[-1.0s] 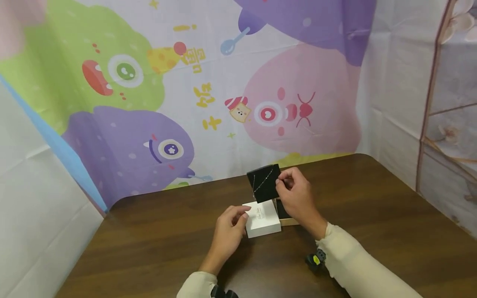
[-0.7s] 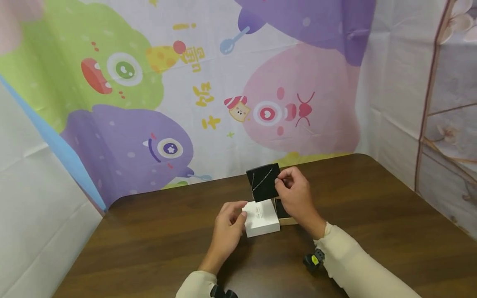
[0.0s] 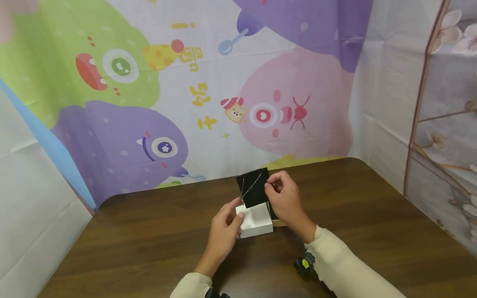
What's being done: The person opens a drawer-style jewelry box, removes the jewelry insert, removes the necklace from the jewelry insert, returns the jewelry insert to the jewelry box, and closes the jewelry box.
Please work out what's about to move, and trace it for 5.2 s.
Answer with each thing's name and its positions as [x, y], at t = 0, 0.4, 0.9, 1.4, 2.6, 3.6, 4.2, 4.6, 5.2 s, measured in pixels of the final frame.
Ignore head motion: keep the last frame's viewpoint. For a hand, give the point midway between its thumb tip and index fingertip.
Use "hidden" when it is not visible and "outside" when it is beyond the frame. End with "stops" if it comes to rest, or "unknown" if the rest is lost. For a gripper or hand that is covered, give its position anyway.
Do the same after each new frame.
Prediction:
black square jewelry insert: [254, 187] [252, 190] [249, 194] [247, 196] [250, 200] [252, 205] stops
thin silver necklace: [250, 187] [249, 190] [245, 197] [242, 198] [241, 198] [237, 197] [234, 199] stops
left hand: [240, 203] [242, 204] [243, 208] [239, 210] [233, 206] [226, 202] [221, 203] stops
right hand: [264, 182] [262, 184] [259, 187] [257, 185] [253, 190] [254, 196] stops

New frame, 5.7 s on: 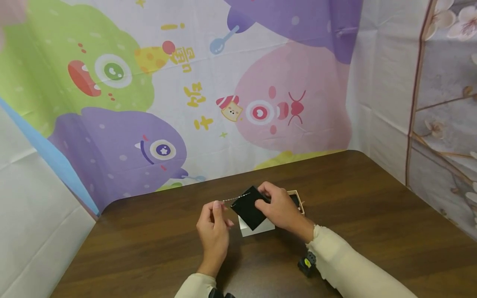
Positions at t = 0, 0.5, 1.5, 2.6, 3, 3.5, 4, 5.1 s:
black square jewelry insert: [251, 208] [251, 208] [249, 214] [248, 222] [248, 223] [249, 223] stops
left hand: [220, 201] [220, 202] [220, 202] [226, 190] [223, 188] [216, 188] stops
right hand: [253, 197] [253, 197] [251, 203] [248, 208] stops

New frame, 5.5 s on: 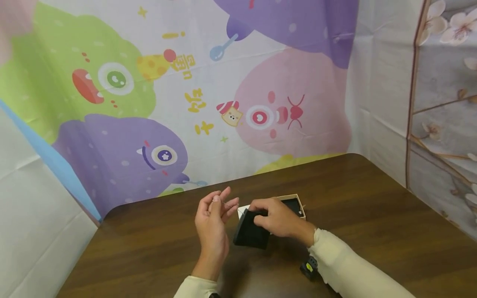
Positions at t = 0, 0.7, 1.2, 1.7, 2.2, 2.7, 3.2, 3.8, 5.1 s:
black square jewelry insert: [253, 229] [254, 227] [253, 225] [252, 222] [253, 220] stops
thin silver necklace: [229, 210] [230, 209] [231, 210] [229, 210] [229, 210] [226, 212] [221, 215] [218, 224] [210, 240]
left hand: [217, 192] [218, 193] [222, 194] [221, 194] [220, 194] [217, 192] [211, 189] [199, 186] [192, 194]
right hand: [249, 215] [250, 212] [251, 210] [252, 207] stops

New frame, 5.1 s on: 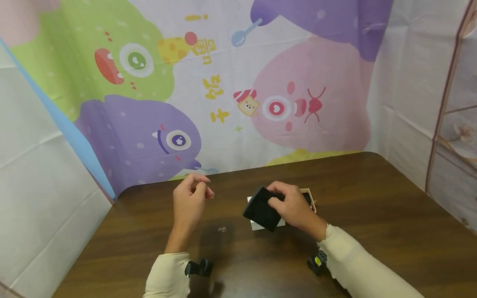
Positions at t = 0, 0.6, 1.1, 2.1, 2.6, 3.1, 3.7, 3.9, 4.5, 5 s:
left hand: [206, 181] [213, 186] [217, 187] [216, 185] [219, 183] [222, 187] [219, 191] [220, 192] [220, 197] [220, 198]

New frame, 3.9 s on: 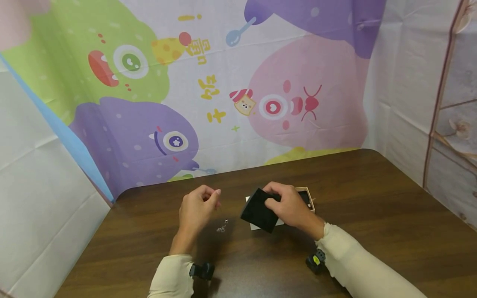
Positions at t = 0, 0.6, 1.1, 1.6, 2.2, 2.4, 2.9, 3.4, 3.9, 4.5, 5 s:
black square jewelry insert: [262, 210] [262, 210] [262, 210] [261, 210] [261, 210] [261, 210] [261, 210] [261, 210] [262, 206] [267, 199] [276, 191]
left hand: [217, 192] [218, 197] [218, 198] [218, 200] [219, 202] [219, 202] [223, 204] [234, 209] [240, 212] [242, 214] [243, 216]
right hand: [260, 197] [260, 197] [260, 197] [260, 197] [261, 197] [261, 197] [260, 197] [260, 197] [262, 192] [269, 188] [279, 182]

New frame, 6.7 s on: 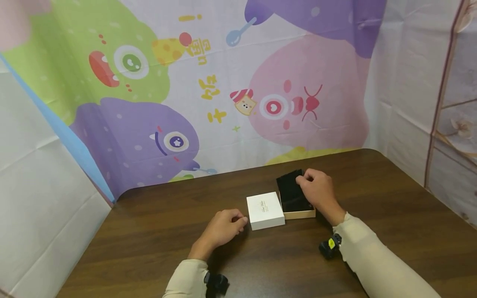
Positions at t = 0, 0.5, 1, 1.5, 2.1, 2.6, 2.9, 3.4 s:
black square jewelry insert: [292, 187] [294, 193] [294, 194] [294, 195] [295, 196] stops

